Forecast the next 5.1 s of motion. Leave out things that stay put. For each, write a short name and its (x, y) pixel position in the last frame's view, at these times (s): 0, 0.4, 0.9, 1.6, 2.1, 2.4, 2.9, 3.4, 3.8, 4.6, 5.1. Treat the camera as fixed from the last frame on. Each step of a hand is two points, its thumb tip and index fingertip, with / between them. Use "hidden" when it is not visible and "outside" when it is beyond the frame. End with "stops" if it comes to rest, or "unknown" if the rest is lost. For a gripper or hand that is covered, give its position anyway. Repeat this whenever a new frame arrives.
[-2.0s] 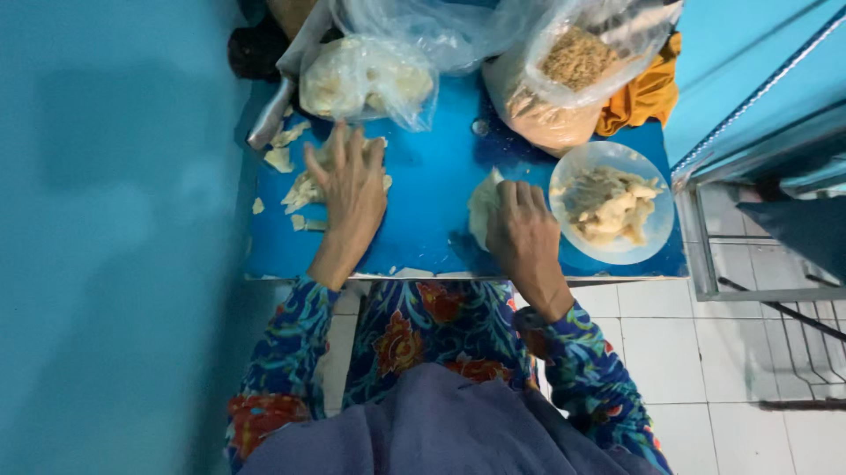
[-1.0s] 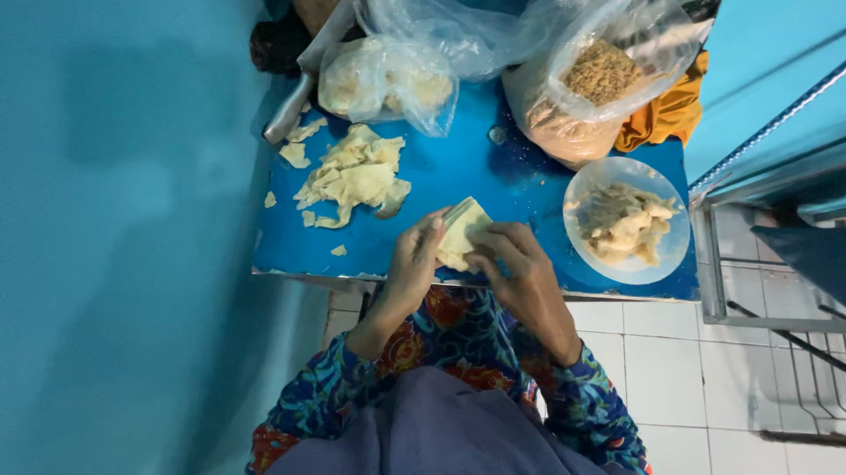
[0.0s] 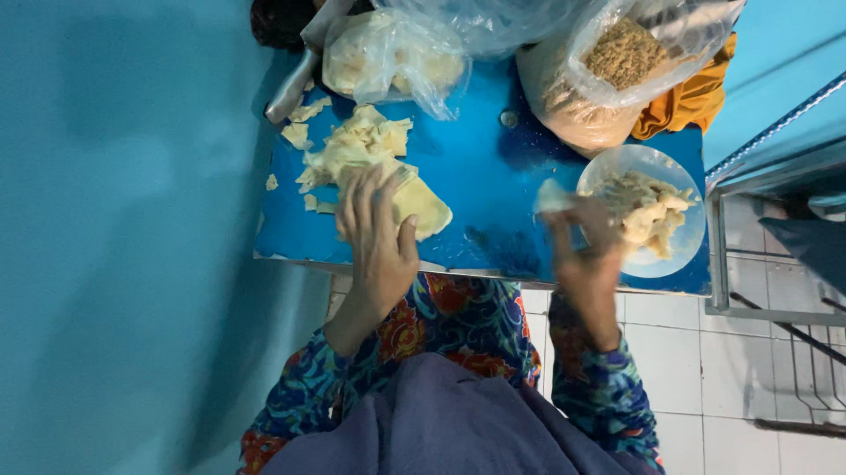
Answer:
thin pale pastry wrapper with ragged edge: (555, 201) (482, 241) (475, 235) (417, 188) (433, 187) (431, 186) (497, 228) (491, 211) stops
left hand: (414, 216)/(397, 179) (449, 246)/(462, 236) (468, 244)/(470, 227) (421, 185)/(419, 182) (433, 188)/(432, 184) (434, 188)/(435, 184) (487, 219)/(489, 221) (472, 221)/(466, 199) (472, 232)/(473, 223) stops
right hand: (550, 219)/(548, 215) (534, 239)/(523, 227) (488, 226)/(489, 220) (479, 257)/(466, 247) (514, 249)/(488, 217) (504, 262)/(479, 237) (508, 230)/(515, 197) (530, 222)/(540, 185) (581, 374)/(611, 357) (648, 278)/(679, 265) (600, 272)/(623, 225)

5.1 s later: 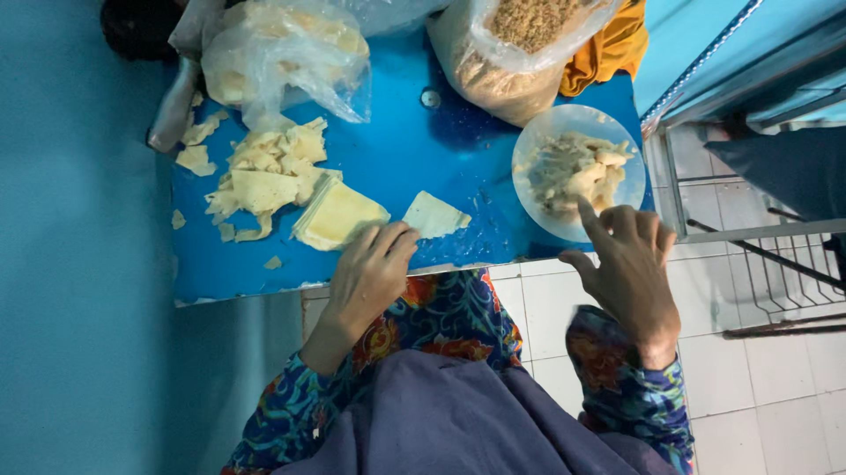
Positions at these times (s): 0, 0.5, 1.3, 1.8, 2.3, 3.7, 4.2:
round plastic plate of pale paste: (578, 173) (574, 174) (560, 188) stops
left hand: (414, 248)/(414, 233) (412, 250)/(411, 234) (411, 251)/(411, 237) (426, 256)/(435, 243) (526, 254)/(527, 248) (410, 251)/(406, 234) (411, 250)/(407, 233)
right hand: (564, 261)/(578, 206) (550, 244)/(550, 212) (625, 209)/(617, 208) (581, 248)/(545, 204) (575, 244)/(542, 219) (457, 208)/(437, 183) (444, 217)/(415, 191)

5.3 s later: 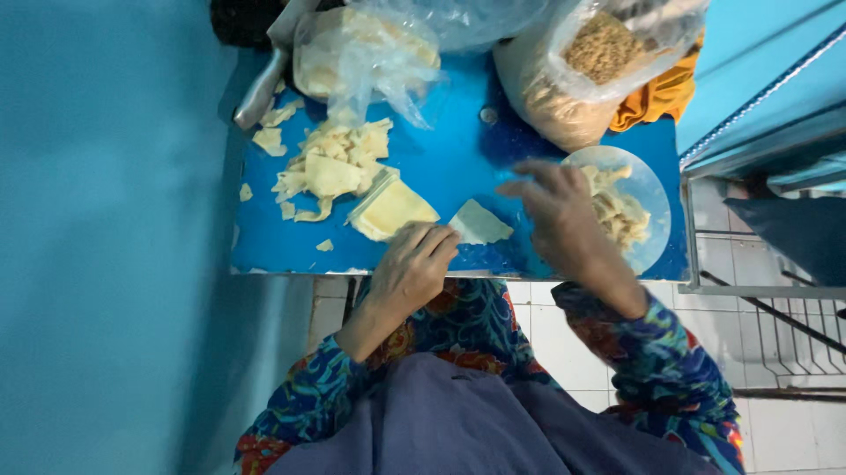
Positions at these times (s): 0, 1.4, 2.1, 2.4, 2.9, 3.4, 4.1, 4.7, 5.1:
thin pale pastry wrapper with ragged edge: (478, 224) (478, 224) (484, 227) (479, 225) (482, 216) (482, 212) (479, 209) (480, 222) (470, 204)
left hand: (455, 254)/(454, 236) (444, 241)/(443, 237) (465, 245)/(468, 229) (466, 251)/(473, 233) (468, 231)/(476, 221) (465, 231)/(469, 223) (464, 231)/(468, 220) (486, 224)/(475, 183) (401, 200)/(389, 169)
right hand: (539, 211)/(506, 190) (477, 242)/(471, 224) (508, 224)/(517, 199) (495, 232)/(504, 204) (489, 228)/(492, 196) (493, 227)/(492, 198) (496, 221)/(497, 198) (496, 245)/(486, 197) (482, 213)/(478, 178)

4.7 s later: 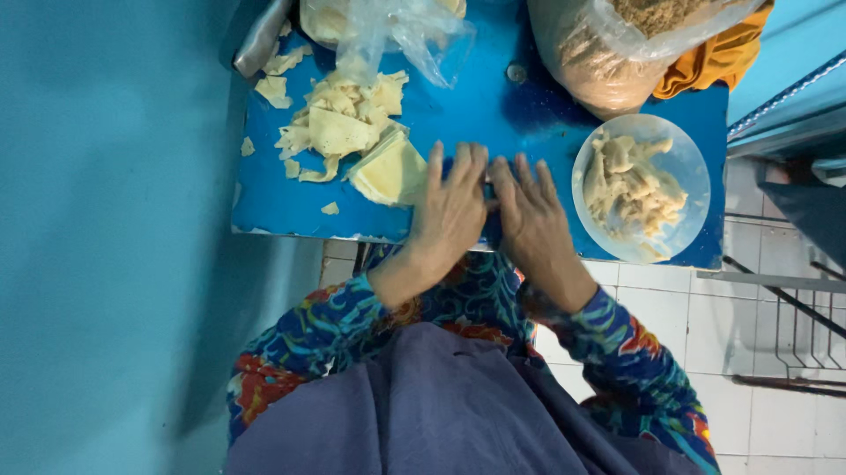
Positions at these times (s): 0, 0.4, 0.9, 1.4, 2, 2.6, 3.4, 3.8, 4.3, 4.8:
thin pale pastry wrapper with ragged edge: (489, 193) (480, 172) hidden hidden hidden hidden hidden hidden hidden hidden
thin triangular pastry wrapper: hidden hidden (405, 171) (407, 171) (479, 184) (485, 196) (488, 184) (488, 176) (475, 185) (475, 185)
left hand: (495, 194)/(486, 149) (406, 164)/(394, 129) (374, 163)/(380, 138) (409, 171)/(376, 120) (458, 214)/(459, 190) (461, 216)/(468, 208) (464, 190)/(468, 183) (446, 187)/(457, 164) (453, 197)/(463, 194) (459, 201)/(461, 203)
right hand: (503, 218)/(497, 166) (492, 182)/(490, 144) (428, 192)/(420, 150) (429, 168)/(443, 140) (502, 211)/(486, 189) (503, 197)/(473, 163) (503, 198)/(496, 161) (510, 178)/(524, 143) (666, 48)/outside outside

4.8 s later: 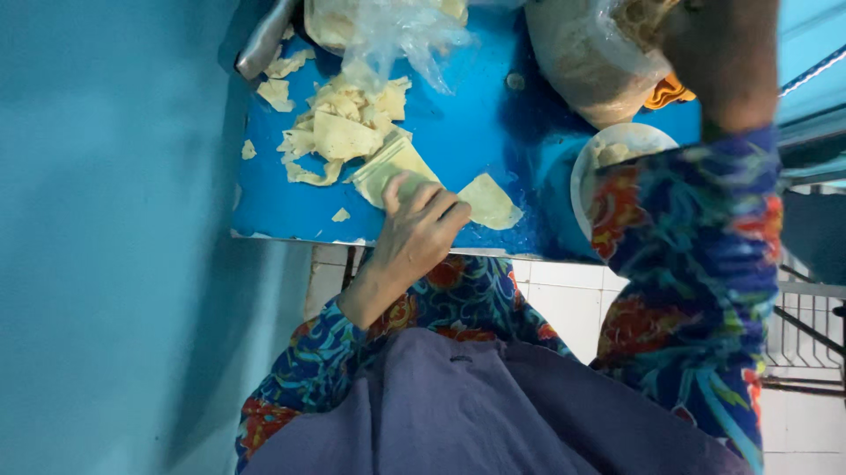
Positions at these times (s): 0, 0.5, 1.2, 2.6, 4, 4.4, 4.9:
left hand: (460, 212)/(462, 214) (452, 219)/(458, 216) (462, 225)/(471, 210) (462, 225)/(476, 213) (485, 197)/(476, 192) (462, 205)/(467, 197) (462, 212)/(469, 201)
right hand: (658, 18)/(663, 5) (479, 212)/(479, 191) (517, 211)/(532, 180) (511, 213)/(509, 171) (508, 206)/(509, 151) (505, 206)/(511, 164) (504, 208)/(499, 168)

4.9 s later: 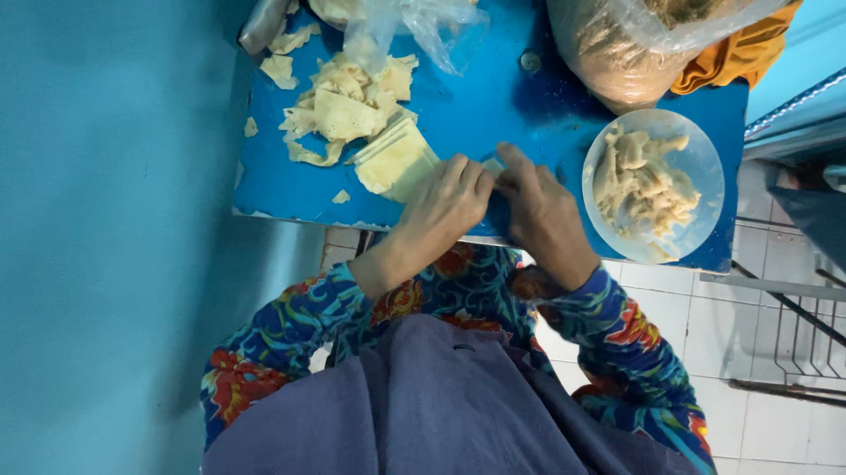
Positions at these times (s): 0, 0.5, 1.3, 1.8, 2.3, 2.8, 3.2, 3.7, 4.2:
thin yellowish pastry wrapper: hidden hidden hidden hidden hidden (405, 167) (567, 109) (497, 176) (471, 183)
left hand: (464, 194)/(472, 183) (469, 196)/(475, 179) (411, 156)/(405, 119) (373, 158)/(377, 124) (352, 165)/(339, 138) (370, 172)/(372, 159) (408, 177)/(410, 146) (470, 209)/(474, 190) (401, 179)/(413, 167)
right hand: (506, 191)/(500, 148) (518, 192)/(505, 149) (491, 157)/(493, 84) (423, 183)/(404, 125) (412, 191)/(394, 136) (434, 171)/(446, 97) (570, 144)/(627, 88) (538, 184)/(516, 145) (491, 210)/(481, 162)

